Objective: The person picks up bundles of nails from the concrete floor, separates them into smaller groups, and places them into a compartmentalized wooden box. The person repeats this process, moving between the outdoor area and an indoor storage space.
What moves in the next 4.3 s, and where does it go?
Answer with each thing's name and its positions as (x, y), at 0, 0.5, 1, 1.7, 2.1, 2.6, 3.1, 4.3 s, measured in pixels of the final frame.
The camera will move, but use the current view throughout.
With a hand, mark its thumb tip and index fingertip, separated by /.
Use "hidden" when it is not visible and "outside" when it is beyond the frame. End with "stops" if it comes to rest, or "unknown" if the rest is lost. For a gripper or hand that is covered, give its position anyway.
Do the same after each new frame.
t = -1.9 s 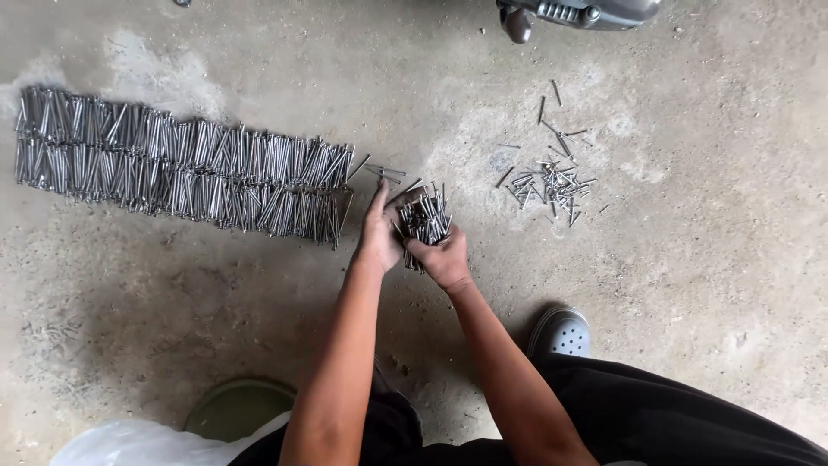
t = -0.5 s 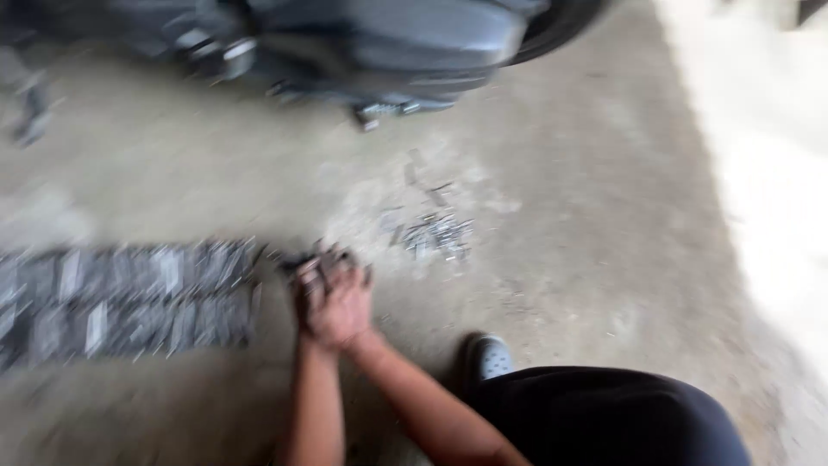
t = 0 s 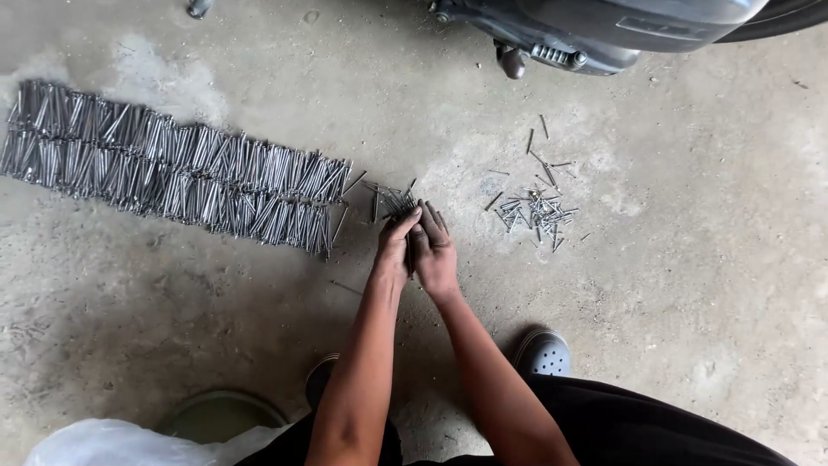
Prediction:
bundle of steel nails: (411, 233) (419, 258) (420, 266) (422, 225) (452, 218) (454, 220) (449, 218) (371, 207)
left hand: (426, 205)/(422, 203) (431, 253)/(426, 247) (437, 252)/(437, 242) (440, 214)/(423, 203) (490, 245)/(465, 192) (435, 199)/(445, 166) (487, 260)/(455, 181) (361, 183)/(354, 177)
right hand: (425, 221)/(432, 197) (429, 200)/(420, 204) (424, 209)/(401, 229) (467, 226)/(442, 206) (482, 205)/(463, 193) (478, 206)/(461, 188) (483, 206)/(465, 196) (439, 202)/(414, 193)

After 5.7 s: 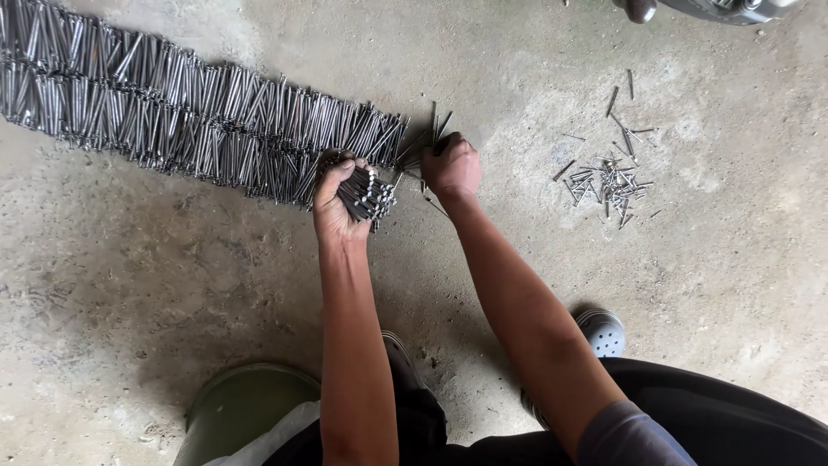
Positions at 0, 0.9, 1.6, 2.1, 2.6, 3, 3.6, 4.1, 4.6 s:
bundle of steel nails: (364, 193) (414, 212) (415, 235) (406, 246) (401, 226) (429, 233) (430, 249) (420, 253) (418, 256)
few long steel nails: (439, 124) (439, 124) (439, 124) (450, 134) (461, 154) (457, 219) hidden hidden hidden
left hand: (353, 169)/(336, 156) (422, 196)/(404, 179) (418, 212)/(403, 201) (414, 227)/(399, 214) (406, 201)/(389, 188) (437, 213)/(421, 206) (432, 224)/(417, 218) (421, 232)/(405, 224) (418, 234)/(402, 225)
right hand: (427, 151)/(439, 153) (440, 178)/(440, 179) (430, 214)/(422, 220) (438, 140)/(451, 145) (456, 175)/(475, 150) (451, 209)/(450, 205) (455, 194)/(448, 185) (427, 191)/(435, 189) (428, 185)/(443, 186)

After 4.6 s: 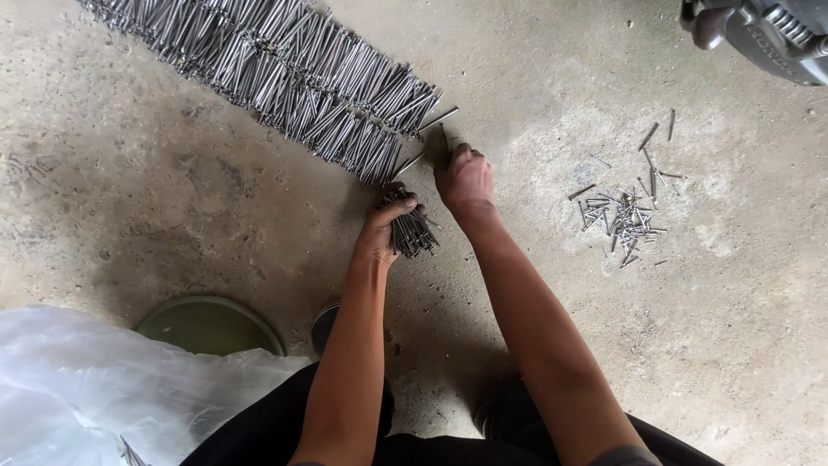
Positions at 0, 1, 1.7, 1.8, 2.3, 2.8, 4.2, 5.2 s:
bundle of steel nails: (410, 228) (436, 223) (442, 228) (441, 228) (434, 223) (437, 227) (419, 220) (362, 226)
small bunch of steel nails: (446, 158) (463, 218) hidden hidden hidden hidden hidden hidden
left hand: (417, 205)/(403, 193) (446, 203)/(437, 183) (448, 206)/(439, 189) (447, 204)/(438, 190) (431, 200)/(426, 184) (428, 206)/(422, 189) (402, 198)/(399, 184) (341, 207)/(335, 194)
right hand: (440, 166)/(455, 172) (461, 219)/(459, 221) (452, 210)/(457, 208) (451, 212)/(456, 206) (458, 216)/(454, 211) (457, 220)/(464, 209) (474, 197)/(468, 197) (426, 178)/(429, 175)

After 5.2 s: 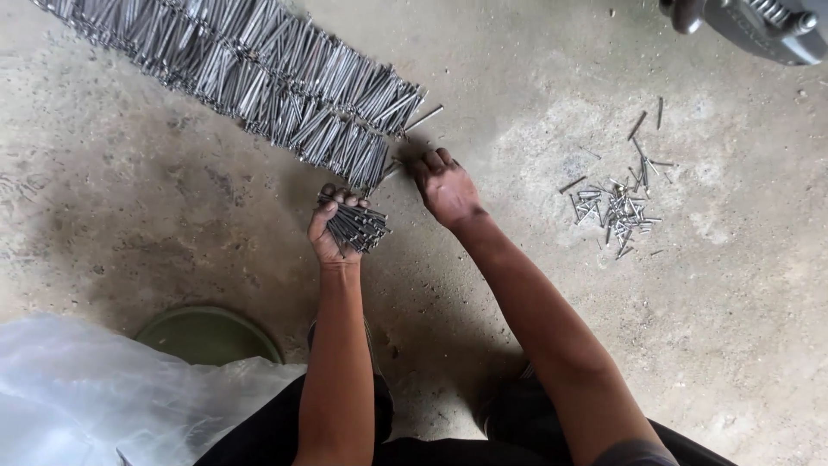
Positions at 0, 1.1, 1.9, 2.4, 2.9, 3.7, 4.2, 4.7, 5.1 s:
bundle of steel nails: (356, 225) (342, 227) (351, 223) (390, 207) (476, 157) hidden hidden hidden hidden
left hand: (334, 207)/(328, 195) (317, 211)/(309, 197) (335, 203)/(327, 191) (388, 185)/(385, 172) (460, 147)/(461, 140) unknown
right hand: (418, 174)/(421, 171) (413, 193)/(404, 188) (391, 181)/(388, 179) (403, 182)/(406, 179) (494, 147)/(500, 133) unknown

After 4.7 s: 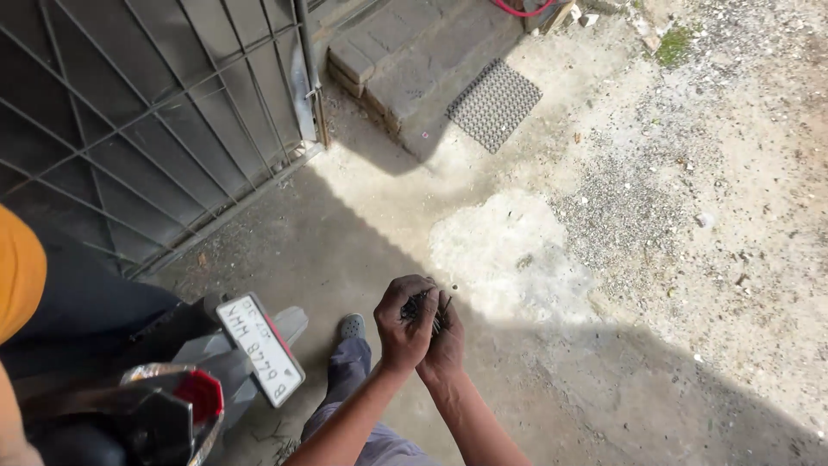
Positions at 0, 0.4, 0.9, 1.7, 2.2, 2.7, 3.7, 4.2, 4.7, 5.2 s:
bundle of steel nails: (422, 309) (459, 113) outside outside outside outside outside outside outside outside
left hand: (431, 288)/(430, 288) (480, 85)/(470, 85) outside outside outside outside outside outside outside outside
right hand: (449, 283)/(431, 275) (479, 115)/(465, 109) outside outside outside outside outside outside outside outside

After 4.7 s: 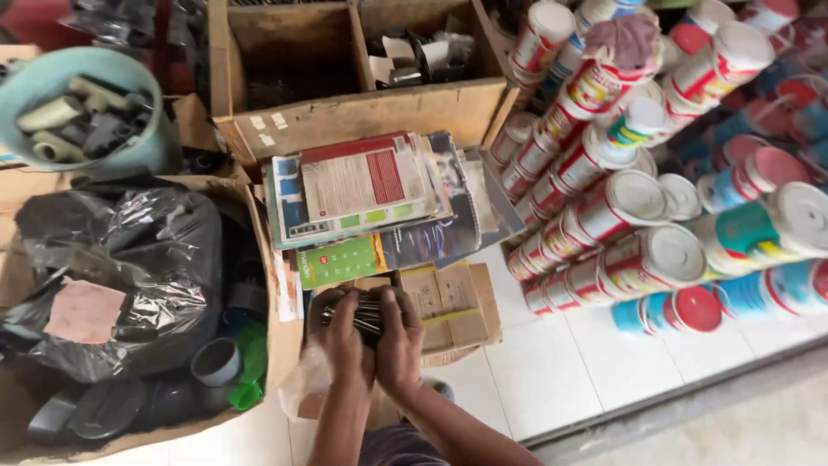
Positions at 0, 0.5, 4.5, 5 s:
bundle of steel nails: (364, 315) (460, 262) (336, 106) (335, 103)
left hand: (352, 296)/(344, 296) (449, 244)/(437, 250) (320, 90)/(319, 96) (309, 94)/(313, 96)
right hand: (388, 297)/(373, 302) (487, 236)/(465, 241) unknown

